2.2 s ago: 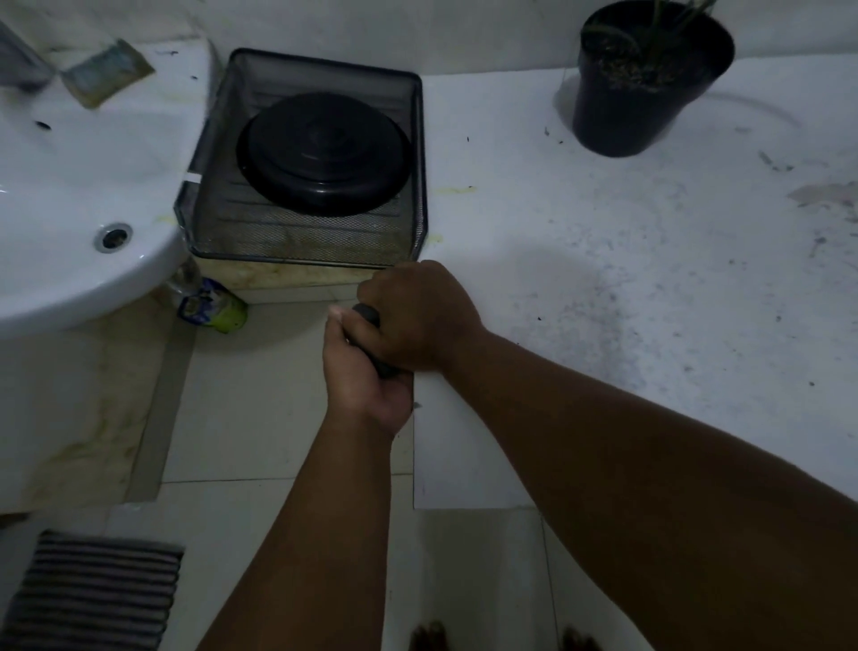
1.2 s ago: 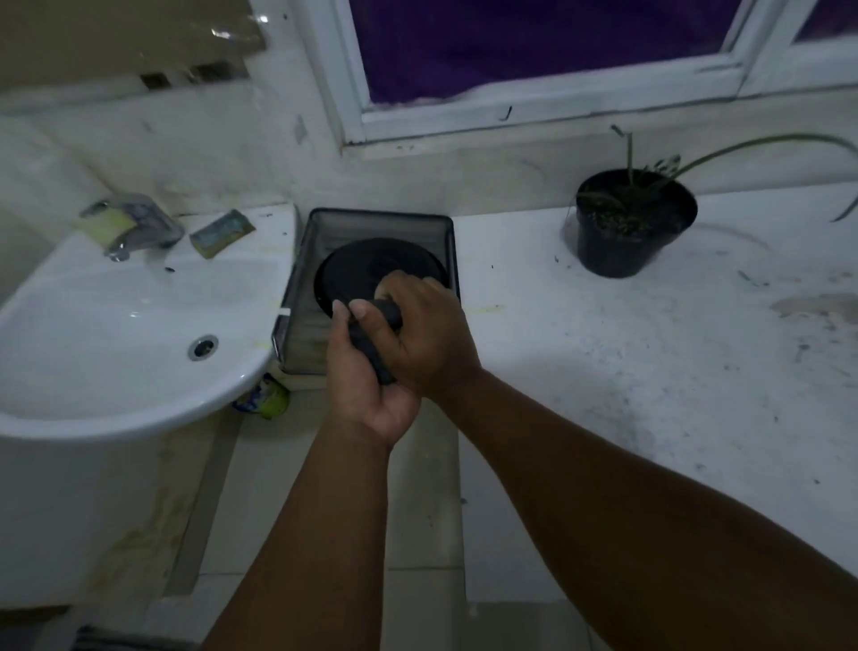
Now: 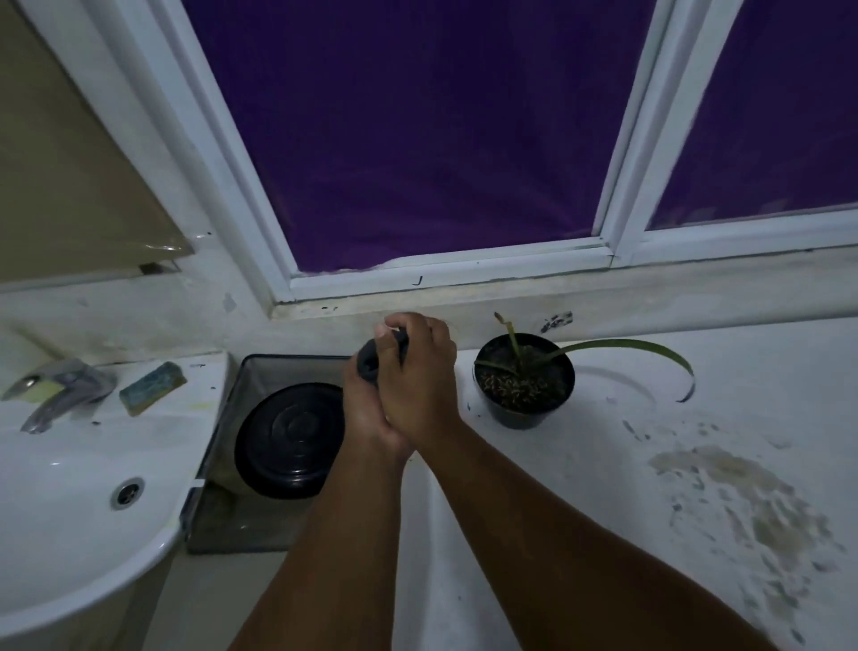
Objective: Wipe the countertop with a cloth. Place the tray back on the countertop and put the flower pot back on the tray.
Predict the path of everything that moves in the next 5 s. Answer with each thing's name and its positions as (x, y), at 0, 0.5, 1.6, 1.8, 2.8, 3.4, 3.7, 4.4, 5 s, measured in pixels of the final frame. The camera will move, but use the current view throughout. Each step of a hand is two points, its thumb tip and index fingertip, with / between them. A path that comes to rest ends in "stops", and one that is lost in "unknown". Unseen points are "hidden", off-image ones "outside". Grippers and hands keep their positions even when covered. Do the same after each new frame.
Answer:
dark grey cloth: (379, 356) (412, 375) (419, 384) (417, 384) (427, 391) stops
round black tray: (300, 439) (300, 439) (300, 439) (300, 439) (307, 439) (306, 444) (306, 441) (292, 397) (441, 463)
left hand: (385, 345)/(407, 340) (404, 379)/(426, 378) (412, 376)/(409, 367) (411, 376)/(405, 367) (270, 385)/(279, 393) (276, 396)/(274, 410) (266, 383)/(232, 397) (248, 321)/(205, 367) (406, 441)/(376, 503)
right hand: (382, 327)/(385, 325) (414, 361)/(413, 363) (427, 371)/(425, 377) (427, 370)/(425, 375) (316, 373)/(345, 375) (319, 381)/(357, 389) (328, 367)/(361, 386) (308, 326)/(340, 362) (526, 435)/(520, 474)

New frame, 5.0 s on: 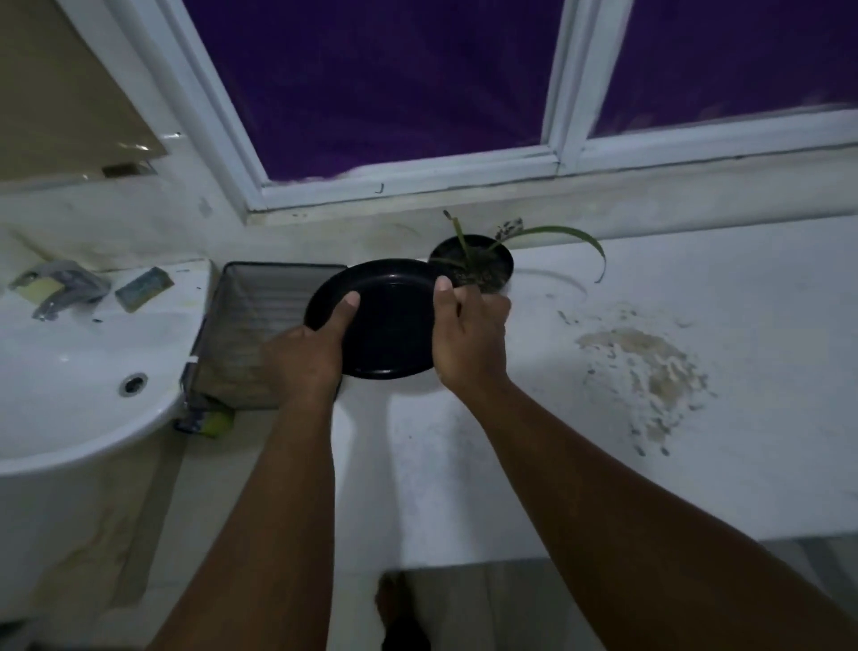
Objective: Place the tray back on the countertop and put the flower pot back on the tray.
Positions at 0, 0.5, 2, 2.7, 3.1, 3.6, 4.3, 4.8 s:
round black tray: (386, 318) (446, 410) (457, 432) stops
black flower pot with plant: (472, 266) (472, 266) (472, 266) (473, 277) (474, 260) (461, 317) (457, 405) (457, 407)
left hand: (350, 287)/(332, 344) (425, 413)/(363, 400) (429, 308)/(426, 308) (447, 255)/(442, 257) (444, 242)/(447, 241) (413, 307)/(428, 299) (417, 397)/(427, 385) (423, 403)/(422, 388)
right hand: (444, 281)/(444, 318) (497, 380)/(519, 376) (501, 298)/(523, 294) (499, 266)/(511, 260) (501, 248)/(511, 242) (501, 302)/(509, 290) (489, 390)/(493, 370) (482, 400)/(501, 378)

